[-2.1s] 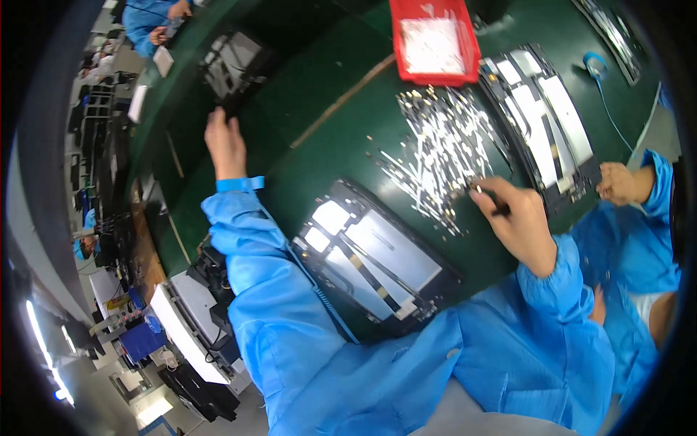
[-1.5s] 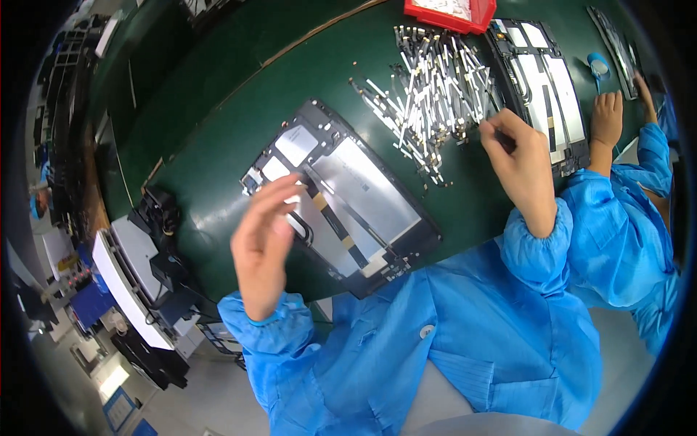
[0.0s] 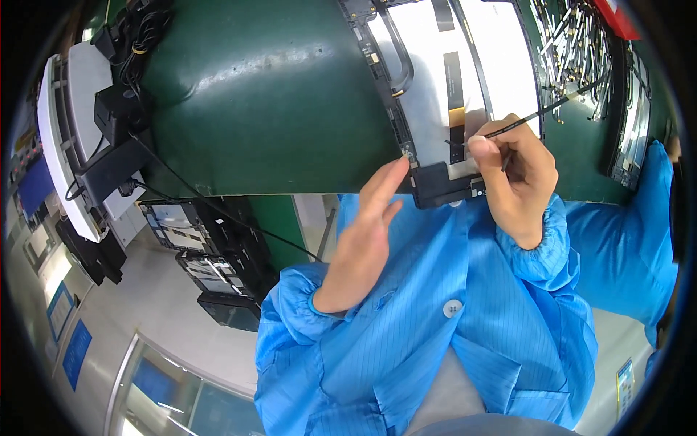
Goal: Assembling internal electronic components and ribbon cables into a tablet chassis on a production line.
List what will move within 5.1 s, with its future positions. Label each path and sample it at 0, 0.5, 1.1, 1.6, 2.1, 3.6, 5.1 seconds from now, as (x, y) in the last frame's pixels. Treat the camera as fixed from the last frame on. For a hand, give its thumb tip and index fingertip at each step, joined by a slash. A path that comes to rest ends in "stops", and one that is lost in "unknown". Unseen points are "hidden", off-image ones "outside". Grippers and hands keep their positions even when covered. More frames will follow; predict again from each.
thin black ribbon cable: (534, 114) (511, 88) (472, 79) (435, 73) (424, 71) (423, 185) (424, 108)
small black pry tool: (507, 163) (460, 154) (447, 159) (440, 157) (438, 158) (484, 190) (478, 158)
left hand: (380, 216)/(399, 168) (396, 167)/(394, 147) (402, 163)/(393, 140) (405, 159)/(390, 133) (403, 158)/(393, 133) (416, 195)/(421, 166) (414, 112)/(419, 97)
right hand: (470, 143)/(477, 139) (447, 159)/(451, 143) (443, 166)/(443, 152) (441, 163)/(441, 150) (441, 164)/(439, 145) (451, 184)/(443, 166) (451, 172)/(443, 149)

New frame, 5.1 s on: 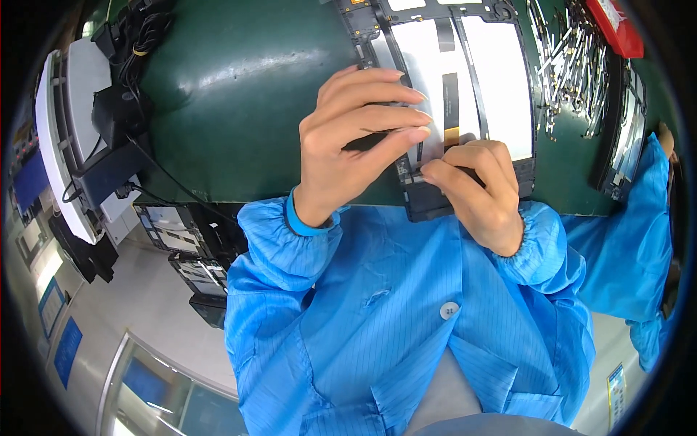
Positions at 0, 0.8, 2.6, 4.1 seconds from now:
thin black ribbon cable: (420, 125) (420, 113) (425, 106) (430, 89)
left hand: (410, 129)/(416, 116) (422, 125)/(420, 118) (425, 108)/(424, 103) (430, 121)/(426, 72)

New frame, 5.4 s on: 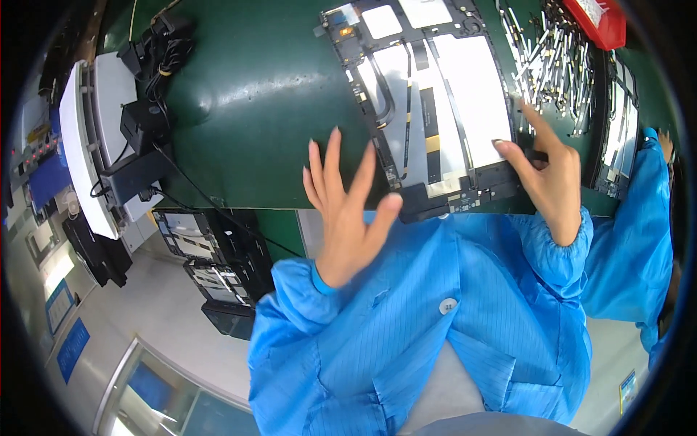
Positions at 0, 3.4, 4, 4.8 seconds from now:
black tablet chassis with silver panels: (616, 122) (617, 139) (521, 108) (424, 98)
right hand: (498, 152)/(522, 109) (625, 154)/(634, 152) (561, 131)/(566, 72) (569, 103)/(577, 111)

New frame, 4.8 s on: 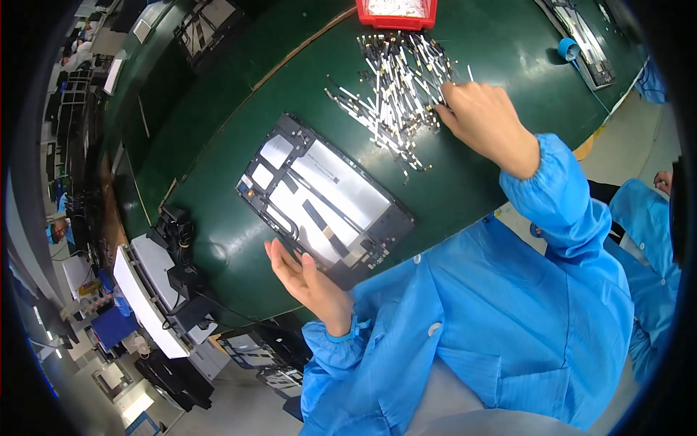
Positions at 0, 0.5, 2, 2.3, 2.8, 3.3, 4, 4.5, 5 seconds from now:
thin black ribbon cable: hidden hidden (398, 260) (377, 224) (344, 232) (335, 194) (327, 204) (310, 210) (320, 234)
small black pry tool: hidden (459, 100) (388, 264) (386, 239) (351, 254) (352, 247) (351, 252) (347, 252) (343, 252)
left hand: (303, 257)/(272, 242) (316, 260)/(289, 242) (371, 281)/(367, 278) (345, 303)/(334, 266) (327, 288)/(334, 273) (336, 262)/(323, 254) (326, 264)/(321, 256) (329, 263)/(321, 255) (335, 260)/(324, 252)
right hand: (442, 103)/(456, 101) (452, 110)/(454, 107) (365, 276)/(361, 275) (356, 243)/(356, 237) (344, 258)/(345, 253) (350, 252)/(345, 245) (349, 256)/(345, 249) (348, 253)/(341, 247) (341, 260)/(337, 253)

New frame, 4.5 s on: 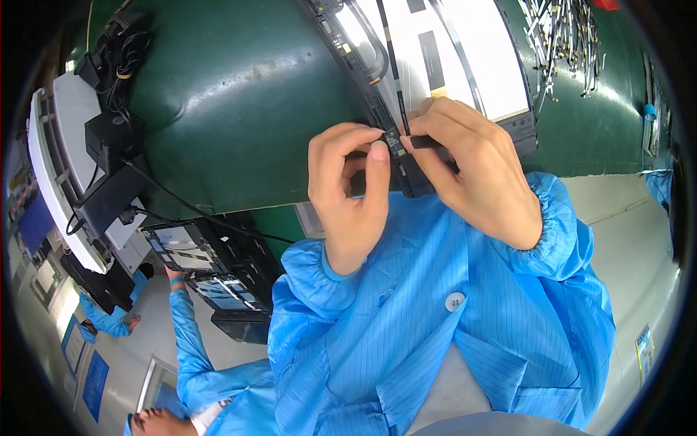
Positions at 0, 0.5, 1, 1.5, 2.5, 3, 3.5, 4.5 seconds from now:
thin black ribbon cable: (392, 54) (392, 96) (394, 183) (403, 221) (372, 114) (400, 92) (402, 97) (411, 86)
small black pry tool: (427, 142) (431, 139) (439, 169) (470, 194) (472, 154) (473, 138) (466, 146) hidden
left hand: (380, 147)/(373, 129) (390, 146)/(381, 126) (394, 197)/(388, 178) (387, 163)/(385, 136) (368, 112)/(364, 106) (399, 107)/(398, 98) (401, 105)/(400, 97) (407, 75)/(406, 70)
right hand: (425, 143)/(422, 130) (421, 150)/(418, 137) (410, 166)/(413, 146) (418, 192)/(419, 176) (487, 127)/(468, 98) (440, 154)/(434, 133) (445, 167)/(430, 138) (447, 169)/(430, 142)

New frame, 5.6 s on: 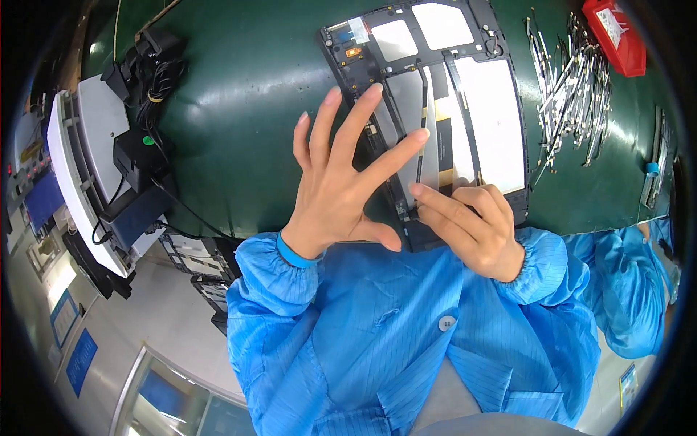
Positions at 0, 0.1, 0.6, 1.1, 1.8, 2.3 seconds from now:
left hand: (410, 264)/(412, 141) (413, 260)/(413, 141) (422, 115)/(403, 52) (428, 98)/(400, 36) (403, 229)/(348, 162) unknown
right hand: (437, 222)/(433, 209) (438, 222)/(434, 208) (441, 226)/(448, 189) (417, 261)/(416, 204) (512, 181)/(518, 142) (505, 122)/(508, 134)

